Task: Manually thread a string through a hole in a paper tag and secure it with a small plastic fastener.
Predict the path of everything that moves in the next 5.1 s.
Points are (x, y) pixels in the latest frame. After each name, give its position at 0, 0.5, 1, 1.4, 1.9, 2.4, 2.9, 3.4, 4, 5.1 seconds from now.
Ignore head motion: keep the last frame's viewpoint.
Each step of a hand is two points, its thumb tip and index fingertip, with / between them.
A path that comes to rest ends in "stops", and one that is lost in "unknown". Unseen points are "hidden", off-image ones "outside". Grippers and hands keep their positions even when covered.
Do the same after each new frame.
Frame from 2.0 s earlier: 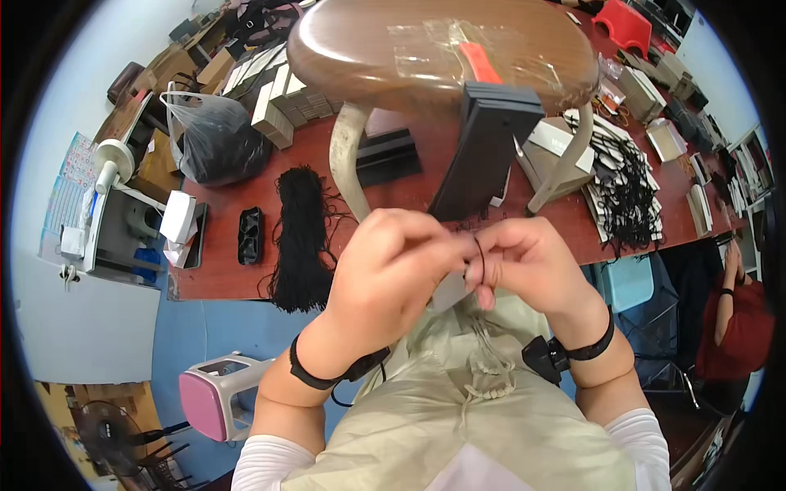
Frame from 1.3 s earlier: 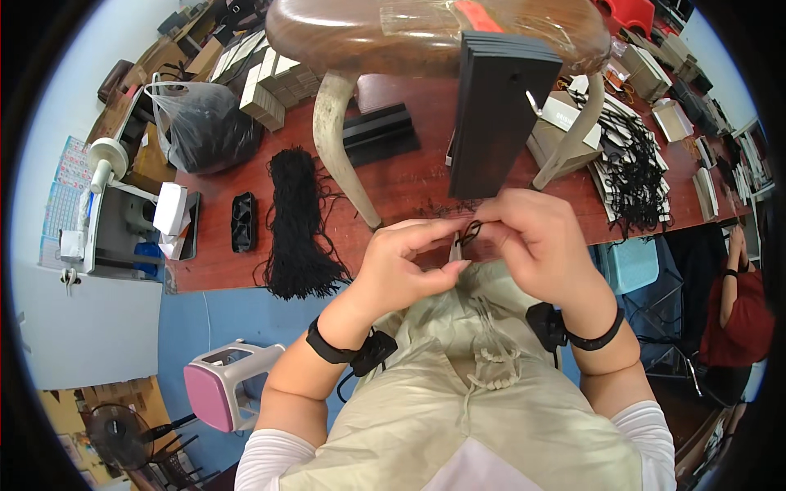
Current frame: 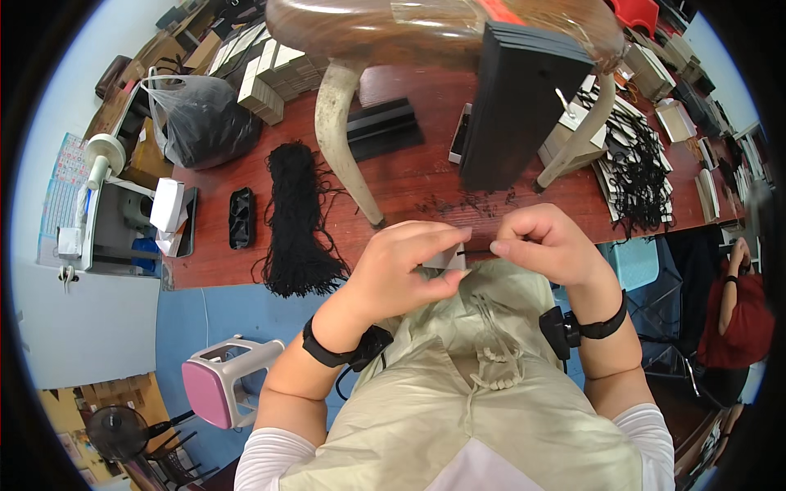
gray paper tag: (447, 259) (484, 263) (653, 122) hidden hidden hidden hidden hidden hidden hidden
black string: (475, 252) (512, 235) hidden hidden hidden hidden hidden hidden hidden hidden
black string: hidden hidden hidden (407, 245) (442, 223) (543, 237) (515, 213) (500, 216) (472, 234) (458, 242)
left hand: (455, 274)/(465, 235) (439, 260)/(432, 235) (332, 206)/(322, 203) (395, 246)/(389, 241) (413, 223)/(409, 220) (303, 211)/(302, 204) (421, 228)/(420, 202) (398, 256)/(426, 226) (464, 218)/(475, 214) (453, 220)/(470, 225)
right hand: (496, 251)/(516, 265) (508, 245)/(519, 250) (678, 153)/(670, 159) (546, 209)/(547, 194) (489, 210)/(484, 195) (564, 229)/(556, 222) (547, 185)/(541, 179) (576, 215)/(576, 190) (496, 220)/(490, 202) (482, 259)/(474, 250)

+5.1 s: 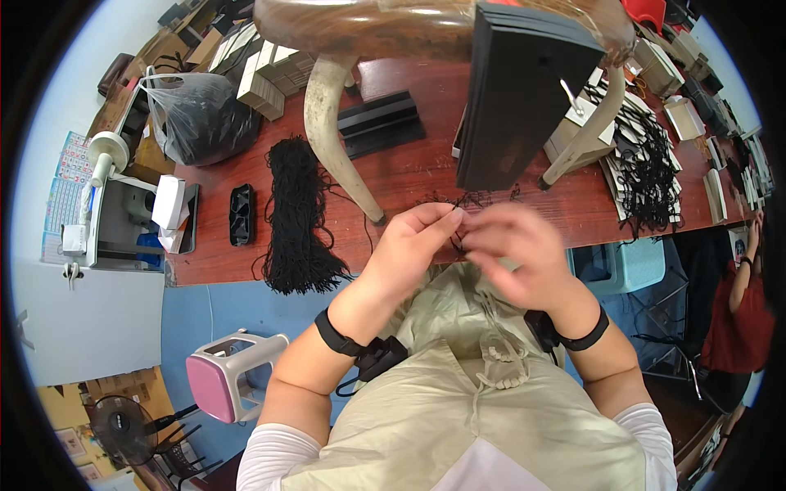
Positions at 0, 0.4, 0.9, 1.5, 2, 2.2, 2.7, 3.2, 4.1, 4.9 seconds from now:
black string: (459, 242) (479, 231) (467, 218) (459, 216) (460, 218) (461, 222) (462, 222) (458, 258) (472, 216) (477, 217)
small black plastic fastener: hidden hidden hidden hidden (480, 222) (475, 221) (466, 222) hidden hidden (461, 230)
left hand: (455, 219)/(472, 224) (469, 244)/(480, 249) (463, 228)/(466, 224) (447, 225)/(448, 223) (451, 221)/(454, 218) (451, 224)/(454, 221) (453, 225)/(457, 225) (447, 250)/(444, 250) (456, 235)/(458, 232) (454, 244)/(453, 236)
right hand: (484, 260)/(475, 251) (484, 233)/(475, 227) (489, 206)/(484, 205) (494, 209)/(493, 204) (484, 216)/(489, 206) (479, 219)/(487, 208) (469, 225)/(464, 215) (469, 246)/(469, 241) (472, 232)/(477, 229) (471, 229)/(483, 226)

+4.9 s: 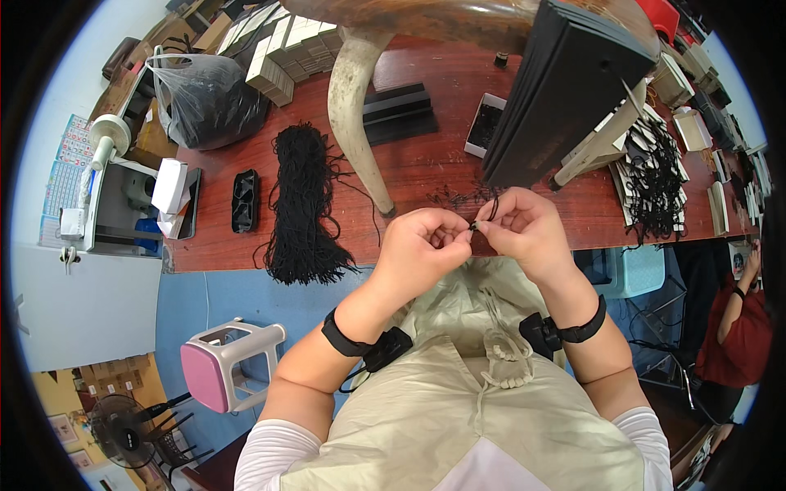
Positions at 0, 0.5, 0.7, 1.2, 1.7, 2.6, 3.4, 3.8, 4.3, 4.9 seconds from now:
black string: (489, 214) (487, 213) (485, 214) (483, 215) (475, 230) (493, 238) (463, 242) (469, 230) (517, 245) (559, 106)
gray paper tag: hidden hidden hidden hidden hidden hidden (593, 115) (585, 109) (613, 156) (592, 130)
small black plastic fastener: (473, 226) (476, 221) (475, 224) (473, 226) (471, 229) (474, 242) hidden hidden hidden hidden
left hand: (464, 239)/(464, 232) (461, 226)/(470, 225) (462, 226)/(471, 227) (462, 228)/(469, 231) (457, 236)/(461, 232) (467, 246)/(466, 251) (461, 244)/(457, 263) (455, 239)/(462, 248) (486, 254)/(491, 250) (523, 146)/(529, 139)
right hand: (482, 226)/(496, 223) (488, 228)/(496, 225) (486, 229)/(494, 227) (486, 230)/(492, 226) (490, 237)/(479, 211) (488, 245)/(484, 242) (587, 198)/(591, 194) (601, 130)/(609, 111) (567, 209)/(641, 140) (547, 180)/(630, 116)

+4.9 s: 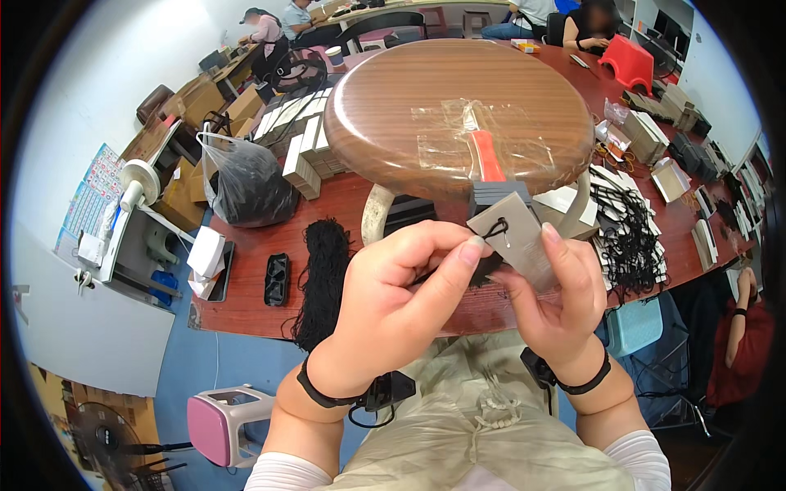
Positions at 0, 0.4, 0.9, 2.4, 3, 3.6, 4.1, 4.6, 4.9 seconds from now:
black string: (494, 230) (507, 244) (472, 253) (515, 247) (498, 292) (484, 307) (490, 307) (476, 317) (479, 327)
gray paper tag: (516, 239) (514, 236) (514, 238) (473, 305) (469, 309) (472, 339) (460, 319) (460, 319) (467, 326)
left hand: (471, 257)/(478, 251) (479, 275)/(484, 255) (457, 276)/(451, 270) (457, 307)/(460, 311) (436, 303)/(442, 299) (469, 328)/(472, 284) (465, 336)/(467, 300) (460, 337)/(466, 301) (468, 341)/(474, 306)
right hand: (504, 269)/(542, 224) (500, 270)/(542, 224) (490, 255)/(526, 235) (521, 253)/(518, 257) (567, 275)/(535, 232) (487, 316)/(471, 301) (519, 286)/(509, 279) (496, 311)/(499, 315) (489, 332)/(514, 338)

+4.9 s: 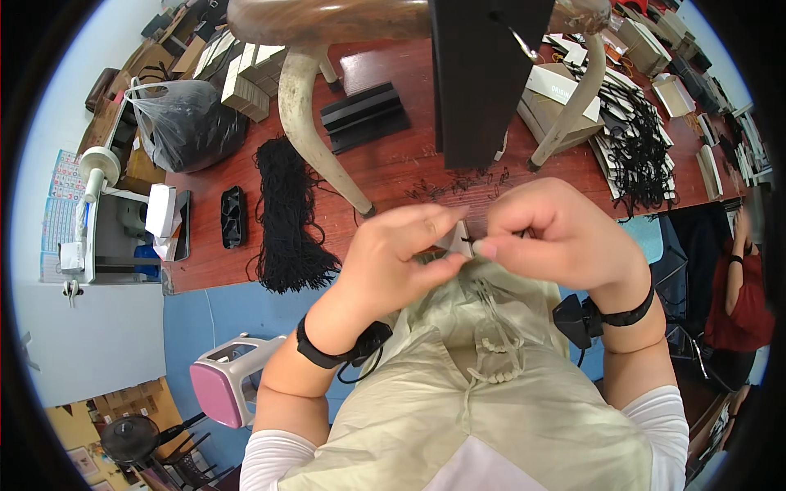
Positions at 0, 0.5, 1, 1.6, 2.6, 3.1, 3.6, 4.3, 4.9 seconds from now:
gray paper tag: (456, 241) (528, 224) hidden hidden hidden hidden hidden hidden hidden
black string: hidden hidden hidden (431, 245) (428, 220) (445, 216) (455, 247) (472, 209) (468, 203)
left hand: (458, 260)/(463, 213) (398, 245)/(399, 221) (349, 216)/(343, 204) (423, 243)/(418, 236) (395, 255)/(411, 237) (366, 206)/(382, 202) (402, 216)/(425, 221) (457, 234)/(459, 227) (448, 214)/(457, 216)
right hand: (486, 248)/(520, 256) (560, 222)/(568, 228) (665, 125)/(670, 117) (444, 241)/(431, 214) (527, 223)/(505, 191) (529, 230)/(521, 226) (525, 230)/(511, 219) (471, 216)/(456, 220) (462, 209)/(456, 212)

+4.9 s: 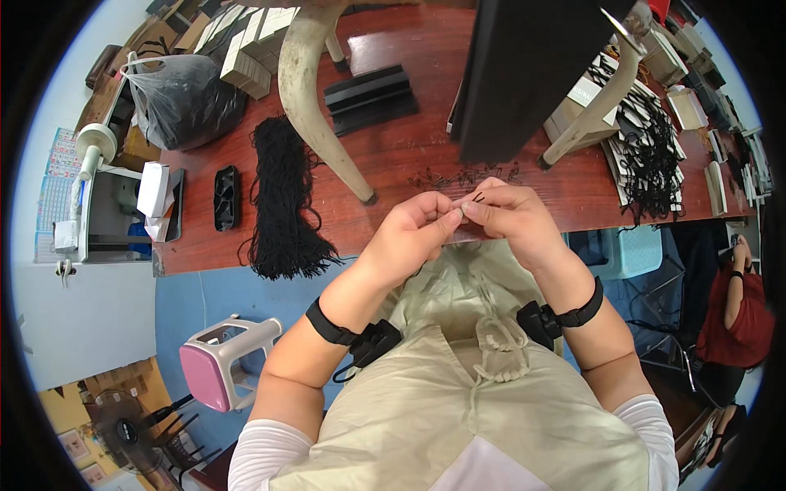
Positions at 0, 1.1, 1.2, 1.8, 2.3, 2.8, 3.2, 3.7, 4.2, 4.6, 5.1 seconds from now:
black string: (474, 199) (461, 207) (461, 207) (465, 206) (474, 202) (468, 205) (467, 202) (471, 203) (469, 210) (472, 213) (479, 230)
small black plastic fastener: hidden hidden hidden (487, 211) (484, 207) (480, 204) (481, 202) (468, 206) (469, 212) (473, 214) hidden
left hand: (453, 209)/(461, 212) (450, 216)/(453, 219) (450, 215)/(453, 218) (450, 213)/(457, 217) (461, 215)/(466, 213) (449, 210)/(454, 212) (446, 207)/(453, 211) (450, 209)/(458, 213) (455, 215)/(461, 214) (457, 218)/(462, 219) (466, 231)/(471, 230)
right hand: (468, 205)/(460, 207) (502, 195)/(507, 189) (501, 196)/(506, 189) (491, 210)/(484, 192) (476, 213)/(473, 182) (490, 200)/(492, 159) (491, 202)/(490, 163) (481, 206)/(479, 163) (473, 215)/(458, 194) (479, 224)/(462, 196) (491, 227)/(488, 221)

